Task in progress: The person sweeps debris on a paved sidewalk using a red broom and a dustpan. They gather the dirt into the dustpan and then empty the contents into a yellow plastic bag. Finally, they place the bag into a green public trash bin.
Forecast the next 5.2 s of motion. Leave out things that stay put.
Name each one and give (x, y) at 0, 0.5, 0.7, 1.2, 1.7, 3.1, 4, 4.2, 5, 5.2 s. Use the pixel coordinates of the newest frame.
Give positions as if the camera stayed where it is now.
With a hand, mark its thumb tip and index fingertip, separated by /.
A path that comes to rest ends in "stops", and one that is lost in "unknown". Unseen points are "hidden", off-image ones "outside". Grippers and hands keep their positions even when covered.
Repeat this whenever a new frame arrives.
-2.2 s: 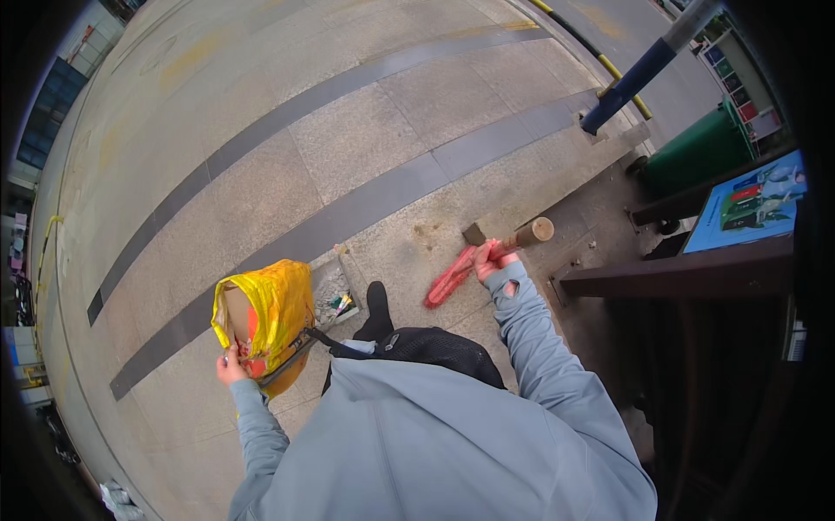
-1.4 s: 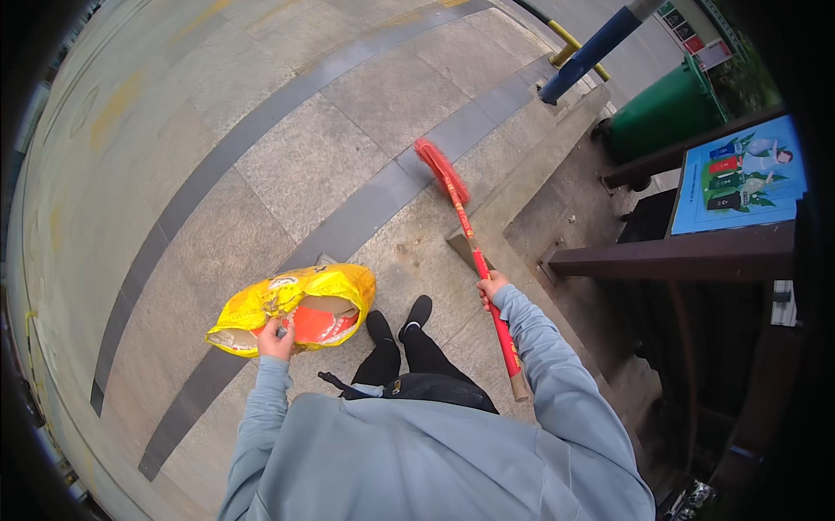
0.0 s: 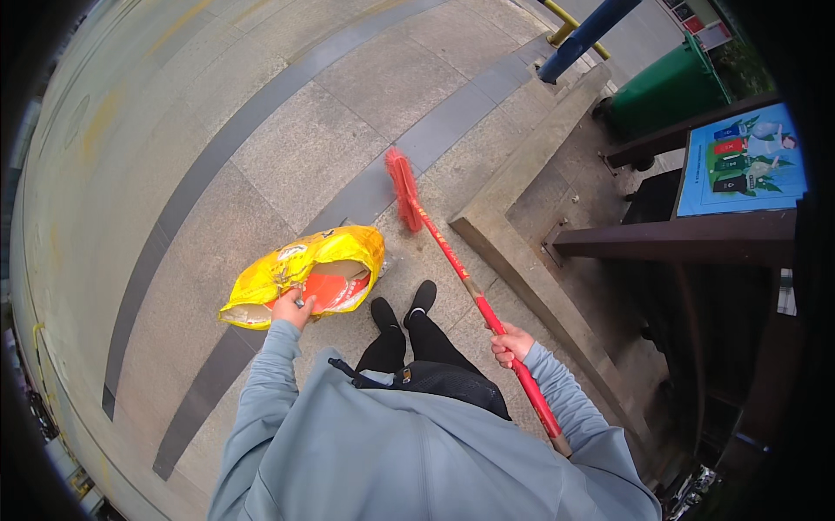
red broom: (457, 266) (403, 305) (394, 296) (370, 338) (424, 289) (532, 116) (489, 12) outside (512, 32) (521, 38)
yellow plastic bag: (308, 275) (289, 326) (288, 346) (293, 381) (289, 378) (301, 159) outside outside outside outside
long-handled metal dustpan: (384, 267) (317, 275) (347, 309) (338, 343) hidden (365, 152) outside outside outside outside
left hand: (313, 299)/(300, 292) (291, 342)/(282, 339) (287, 372)/(279, 372) (294, 402)/(288, 403) (291, 400)/(286, 405) (270, 179)/(267, 188) outside outside outside outside
right hand: (493, 341)/(487, 329) (468, 361)/(462, 348) (472, 356)/(465, 343) (445, 364)/(435, 352) (479, 356)/(477, 334) (555, 176)/(556, 174) (521, 43)/(522, 44) outside (547, 42)/(555, 53) (531, 33)/(538, 44)

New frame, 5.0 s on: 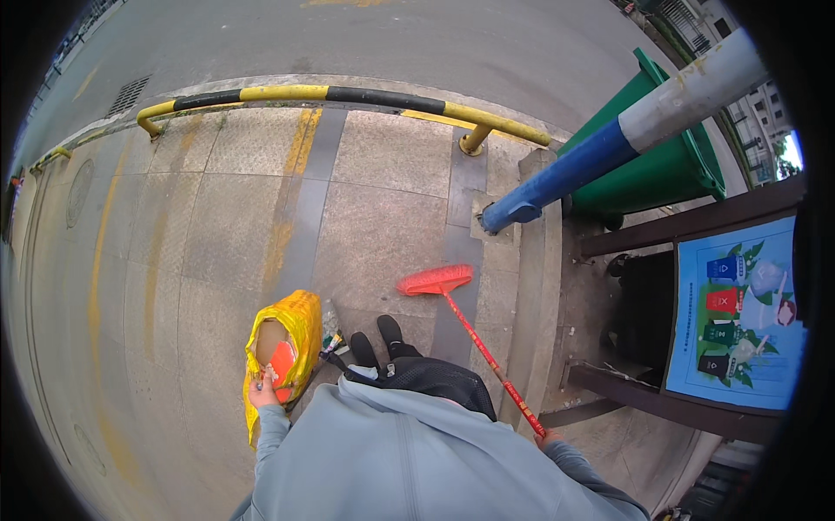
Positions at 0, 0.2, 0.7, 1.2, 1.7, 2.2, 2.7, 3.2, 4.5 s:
red broom: (475, 339) (494, 367) (474, 204) (481, 210) (512, 224) (515, 182) (521, 189) (530, 189) (513, 165)
yellow plastic bag: (283, 352) (293, 325) (315, 278) (339, 250) (364, 219) (345, 231) (340, 244) (337, 232) (372, 121)
long-handled metal dustpan: (330, 331) (343, 315) (373, 270) (399, 245) (417, 220) (404, 223) (395, 240) (398, 231) (407, 152)
left hand: (268, 373)/(266, 379) (275, 346)/(272, 351) (280, 301)/(275, 307) (298, 276)/(293, 285) (328, 235)/(323, 240) (310, 259)/(305, 268) (305, 268)/(301, 274) (297, 253)/(293, 263) (349, 113)/(339, 116)
right hand: (535, 436)/(544, 435) (523, 466)/(530, 469) (505, 278)/(514, 279) (520, 292)/(527, 294) (535, 330)/(540, 332) (497, 243)/(502, 244) (518, 245)/(520, 243) (542, 254)/(541, 253) (530, 245)/(515, 245)

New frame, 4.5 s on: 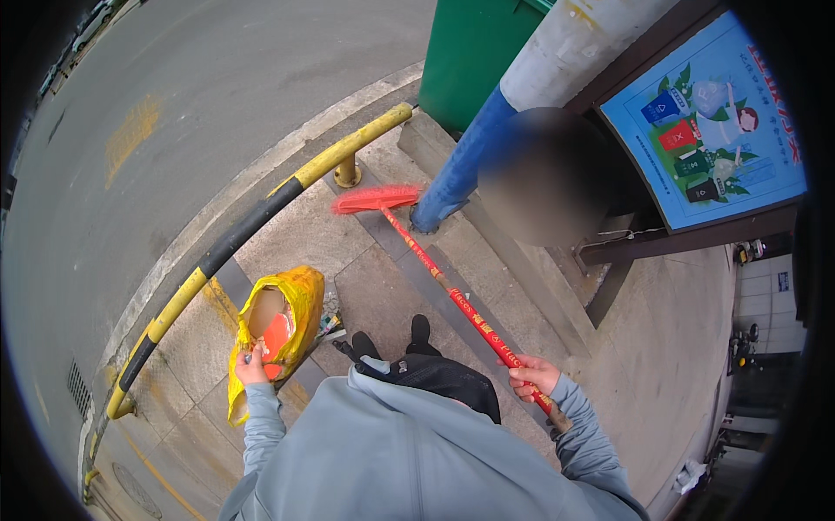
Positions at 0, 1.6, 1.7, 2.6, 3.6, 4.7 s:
red broom: (437, 274) (501, 225) (503, 229) (527, 335) (528, 352) (564, 423)
yellow plastic bag: (278, 326) (388, 277) (389, 274) (439, 273) (481, 285) (481, 288)
long-handled metal dustpan: (330, 317) (436, 274) (438, 273) (462, 249) (504, 276) (495, 324)
left hand: (259, 344)/(256, 355) (358, 302)/(345, 304) (360, 300)/(347, 302) (436, 281)/(426, 276) (476, 295)/(468, 289) (473, 299)/(463, 289)
right hand: (517, 366)/(502, 362) (541, 280)/(543, 282) (545, 288)/(547, 290) (542, 418)/(548, 422) (517, 418)/(519, 420) (535, 451)/(534, 455)

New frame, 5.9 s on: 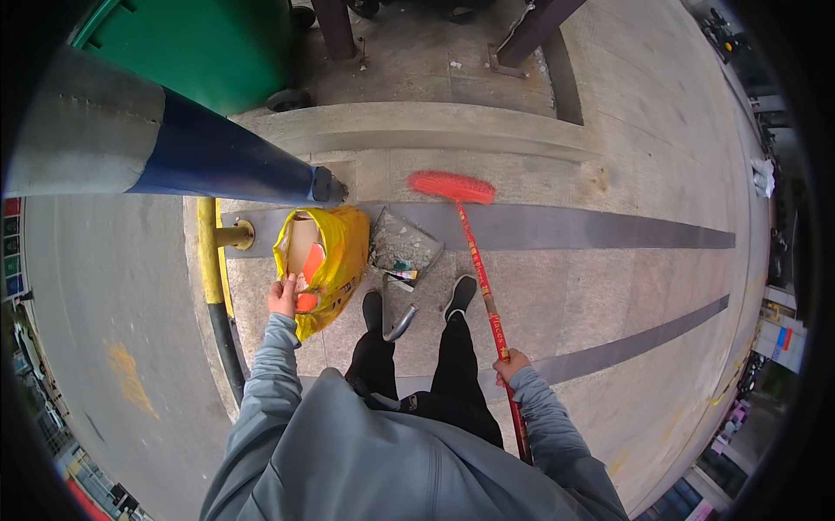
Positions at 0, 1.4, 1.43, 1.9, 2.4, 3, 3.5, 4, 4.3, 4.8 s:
red broom: (480, 274) (442, 301) (444, 298) (479, 259) (476, 276) (450, 363) (453, 401) (574, 322) (653, 262) (674, 154)
yellow plastic bag: (320, 263) (298, 244) stops
long-handled metal dustpan: (402, 253) (402, 253) (389, 253) (412, 278) (397, 362) (386, 393) (388, 420) (452, 401) (563, 309) (639, 110)
left hand: (292, 276)/(292, 286) (394, 307)/(395, 298) (404, 312)/(406, 307) (407, 351)/(402, 359) (383, 415)/(385, 420) (379, 443)/(383, 447) (379, 456)/(384, 458) (438, 436)/(436, 440) (515, 396)/(504, 409) (640, 119)/(629, 133)
right hand: (496, 364)/(501, 363) (476, 407)/(487, 395) (479, 407)/(491, 396) (510, 324)/(517, 310) (512, 327)/(518, 310) (518, 395)/(517, 381) (516, 415)/(515, 401) (594, 384)/(591, 375) (648, 357)/(645, 347) (675, 218)/(674, 213)

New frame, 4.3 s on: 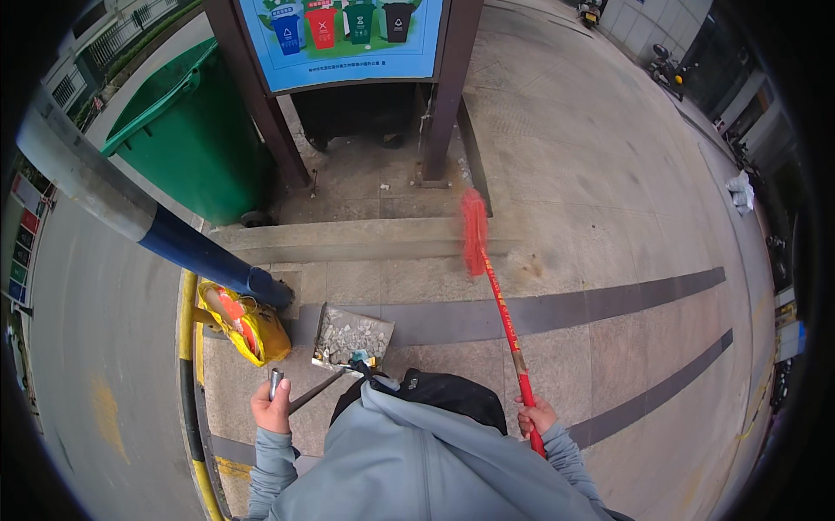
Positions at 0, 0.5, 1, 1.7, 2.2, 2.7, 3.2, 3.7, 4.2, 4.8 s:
red broom: (502, 310) (538, 205) (526, 157) (492, 113) (483, 127) (507, 175) (500, 147) (513, 175) (501, 147) (479, 176)
long-handled metal dustpan: (352, 341) (431, 176) (464, 138) (471, 123) (470, 118) (467, 119) (461, 115) (453, 118) (450, 115) (396, 129)
left hand: (283, 383)/(283, 397) (370, 184)/(366, 198) (424, 128)/(421, 142) (447, 134)/(446, 143) (446, 122)/(441, 134) (448, 122)/(445, 133) (453, 117)/(449, 128) (453, 115)/(454, 123) (431, 117)/(430, 129) (378, 140)/(379, 152)
right hand: (522, 410)/(519, 400) (548, 265)/(549, 261) (553, 206)/(552, 204) (506, 140)/(507, 139) (500, 161)/(503, 159) (563, 211)/(565, 213) (522, 173)/(526, 173) (566, 203)/(568, 206) (520, 174)/(524, 176) (540, 203)/(540, 203)

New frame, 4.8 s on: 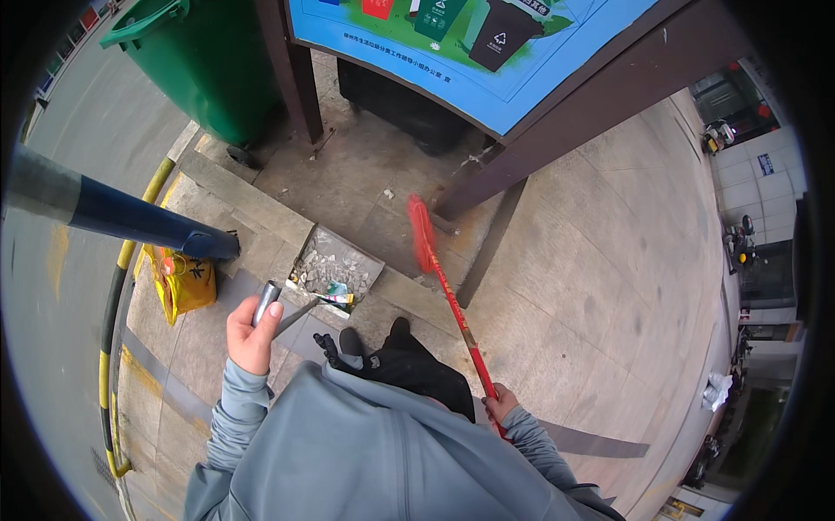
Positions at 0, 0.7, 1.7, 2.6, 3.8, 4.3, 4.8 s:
red broom: (455, 310) (422, 246) (350, 210) (320, 173) (372, 227) (380, 235) (425, 300)
long-handled metal dustpan: (334, 271) (284, 219) (202, 110) (196, 119) (225, 134) (241, 145) (252, 156)
left hand: (277, 306)/(276, 317) (163, 263)/(173, 280) (171, 141)/(165, 155) (160, 148)/(153, 159) (152, 150)/(151, 161) (154, 141)/(154, 151) (158, 134)/(154, 150)
right hand: (484, 398)/(487, 393) (457, 319)/(458, 308) (363, 287)/(373, 279) (350, 245)/(355, 212) (437, 308)/(436, 284) (389, 329)/(404, 310) (393, 413)/(402, 421)

